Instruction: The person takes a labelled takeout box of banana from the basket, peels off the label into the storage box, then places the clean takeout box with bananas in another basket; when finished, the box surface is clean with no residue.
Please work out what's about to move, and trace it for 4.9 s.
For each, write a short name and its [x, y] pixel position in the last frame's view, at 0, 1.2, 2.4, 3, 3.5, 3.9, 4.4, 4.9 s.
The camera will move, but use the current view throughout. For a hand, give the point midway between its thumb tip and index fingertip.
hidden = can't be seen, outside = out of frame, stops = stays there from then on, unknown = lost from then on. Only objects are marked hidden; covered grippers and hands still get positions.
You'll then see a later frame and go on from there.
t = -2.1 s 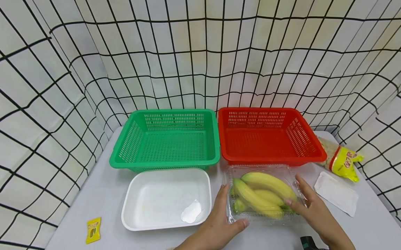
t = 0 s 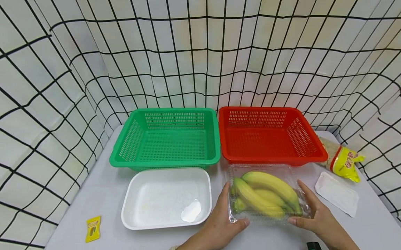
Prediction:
clear plastic takeout box of bananas: [265, 193] [266, 196] [239, 161] [220, 147] [206, 137] [194, 132] [185, 132] [178, 132]
left hand: [230, 196] [228, 201] [199, 168] [182, 153] [168, 142] [157, 137] [150, 137] unknown
right hand: [284, 194] [290, 199] [261, 163] [238, 147] [221, 135] [209, 129] [196, 130] [192, 130]

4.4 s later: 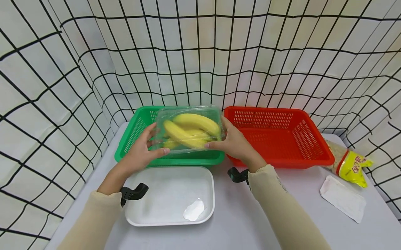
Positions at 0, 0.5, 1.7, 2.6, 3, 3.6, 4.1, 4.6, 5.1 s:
clear plastic takeout box of bananas: [190, 131] [183, 131] [179, 135] stops
right hand: [201, 129] [197, 129] [191, 135] [190, 141] [189, 142] [189, 145] [190, 143] [189, 138] [191, 132]

